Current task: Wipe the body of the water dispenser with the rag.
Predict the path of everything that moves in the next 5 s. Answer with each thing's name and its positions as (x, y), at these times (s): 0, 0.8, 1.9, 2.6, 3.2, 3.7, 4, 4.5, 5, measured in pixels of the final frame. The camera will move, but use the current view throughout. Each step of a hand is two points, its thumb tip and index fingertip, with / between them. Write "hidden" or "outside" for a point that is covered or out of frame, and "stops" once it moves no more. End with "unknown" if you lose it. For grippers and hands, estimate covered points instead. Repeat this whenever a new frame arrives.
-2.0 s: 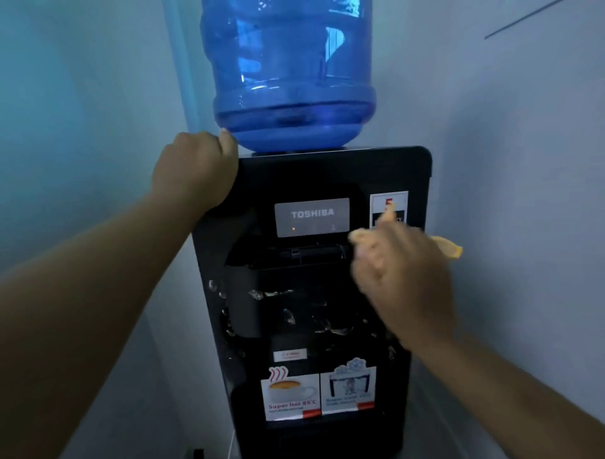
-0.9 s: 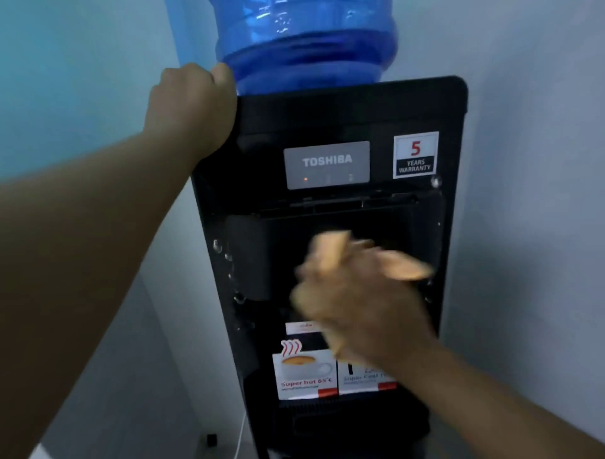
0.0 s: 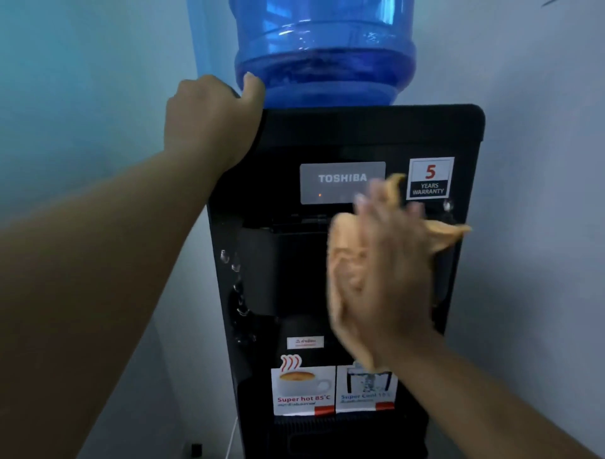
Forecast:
orange rag: (364, 265) (388, 264) (292, 283) (393, 268) (416, 254) (456, 260) (463, 246) (432, 313) (416, 313)
left hand: (246, 69)/(230, 117) (250, 68)/(233, 130) (282, 105)/(261, 121) (282, 108)/(251, 114) (282, 104)/(252, 117) (330, 217)/(304, 230) (329, 209)/(301, 223) (330, 184)/(301, 193) (328, 182)/(300, 189)
right hand: (354, 234)/(364, 192) (354, 258)/(354, 216) (276, 254)/(266, 222) (379, 249)/(374, 209) (402, 216)/(409, 222) (437, 221)/(446, 168) (458, 235)/(450, 206) (432, 301)/(413, 280) (399, 311)/(411, 280)

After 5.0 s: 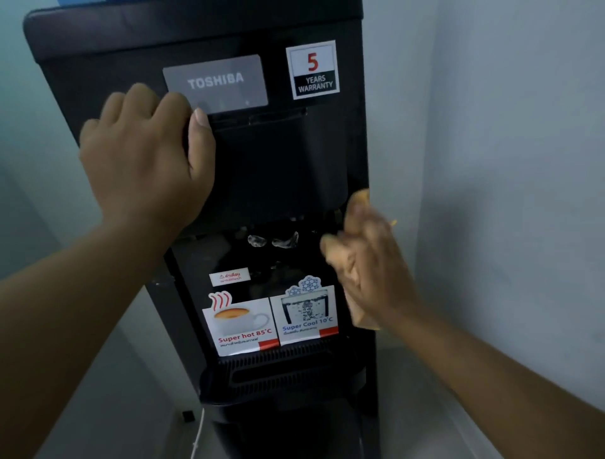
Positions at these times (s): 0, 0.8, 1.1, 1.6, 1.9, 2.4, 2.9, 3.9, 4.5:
orange rag: (354, 257) (338, 276) (336, 268) (424, 256) (383, 256) (322, 263) (314, 260) (203, 276) (265, 292)
right hand: (339, 258)/(343, 222) (338, 264)/(330, 236) (314, 271)/(330, 231) (420, 244)/(436, 222) (350, 254)/(364, 232) (283, 268)/(283, 252) (306, 255)/(302, 224) (186, 285)/(176, 250) (278, 289)/(254, 283)

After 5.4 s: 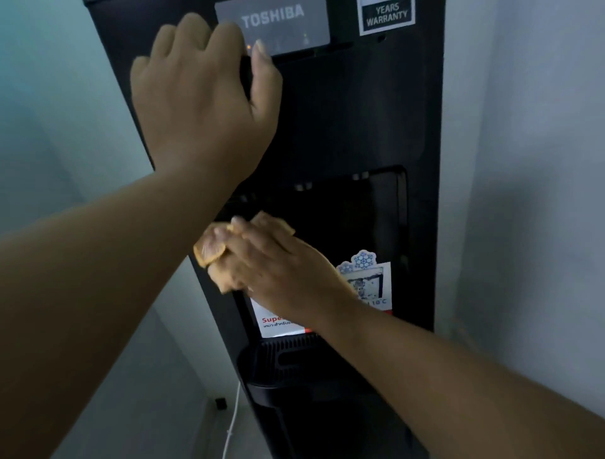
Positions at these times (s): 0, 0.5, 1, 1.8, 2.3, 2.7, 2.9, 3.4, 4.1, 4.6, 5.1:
orange rag: (241, 256) hidden hidden (501, 326) (525, 178) (142, 257) outside (65, 74) (68, 180) (131, 242) (94, 171)

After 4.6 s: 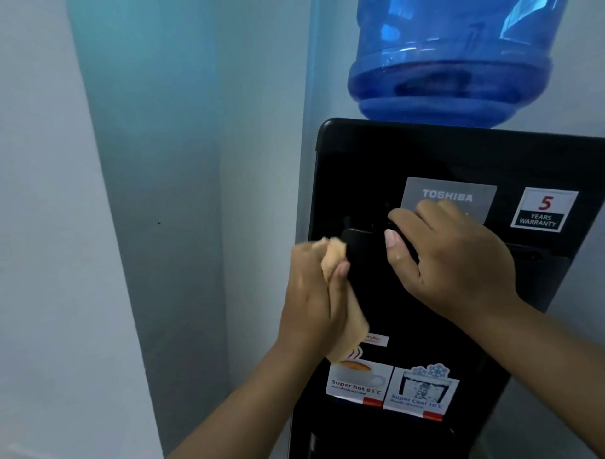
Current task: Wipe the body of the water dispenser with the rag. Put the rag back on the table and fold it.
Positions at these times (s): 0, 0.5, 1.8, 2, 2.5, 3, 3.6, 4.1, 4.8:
orange rag: (340, 298) (321, 248) (307, 341) (271, 322) (370, 362) (320, 341) (358, 255) (567, 401) outside
left hand: (346, 262)/(336, 248) (326, 227)/(311, 216) (330, 367)/(330, 334) (284, 323)/(267, 296) (357, 393)/(390, 374) (326, 367)/(347, 341) (362, 231)/(345, 189) (550, 416)/(552, 375) (602, 356)/(600, 382)
right hand: (396, 226)/(403, 225) (398, 226)/(402, 224) (397, 223)/(410, 221) (395, 226)/(408, 221) (392, 223)/(408, 219) (395, 225)/(411, 222) (506, 221)/(493, 222) outside outside

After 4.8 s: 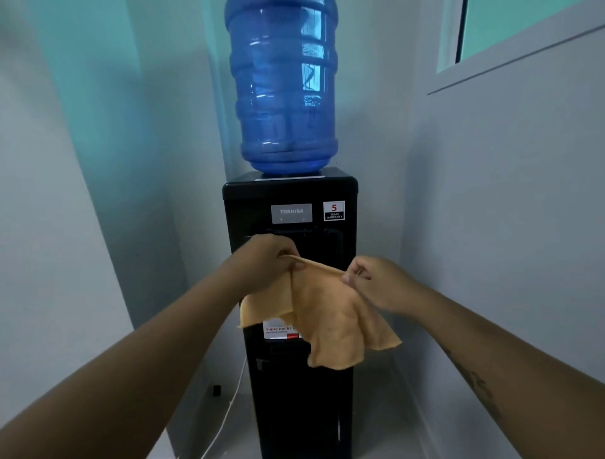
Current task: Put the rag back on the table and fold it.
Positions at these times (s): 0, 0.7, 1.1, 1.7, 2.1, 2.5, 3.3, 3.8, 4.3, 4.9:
orange rag: (321, 308) (281, 314) (265, 300) (228, 202) (153, 212) (113, 216) outside outside outside outside
left hand: (299, 257)/(298, 264) (211, 269)/(209, 271) (214, 278)/(211, 278) unknown
right hand: (340, 274)/(348, 283) (344, 281)/(347, 284) (309, 275)/(315, 277) (245, 189)/(252, 188) (169, 181)/(171, 204) (137, 183)/(128, 193) (48, 235)/(42, 244) outside outside outside

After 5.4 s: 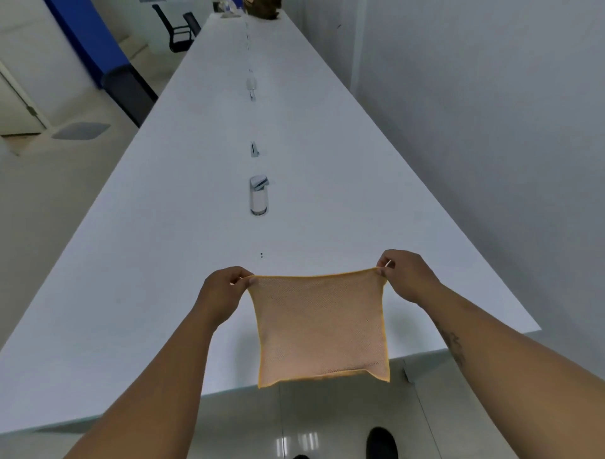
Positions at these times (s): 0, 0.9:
left hand: (253, 277)/(256, 285) (329, 341)/(328, 334)
right hand: (379, 268)/(379, 273) (370, 293)/(369, 284)

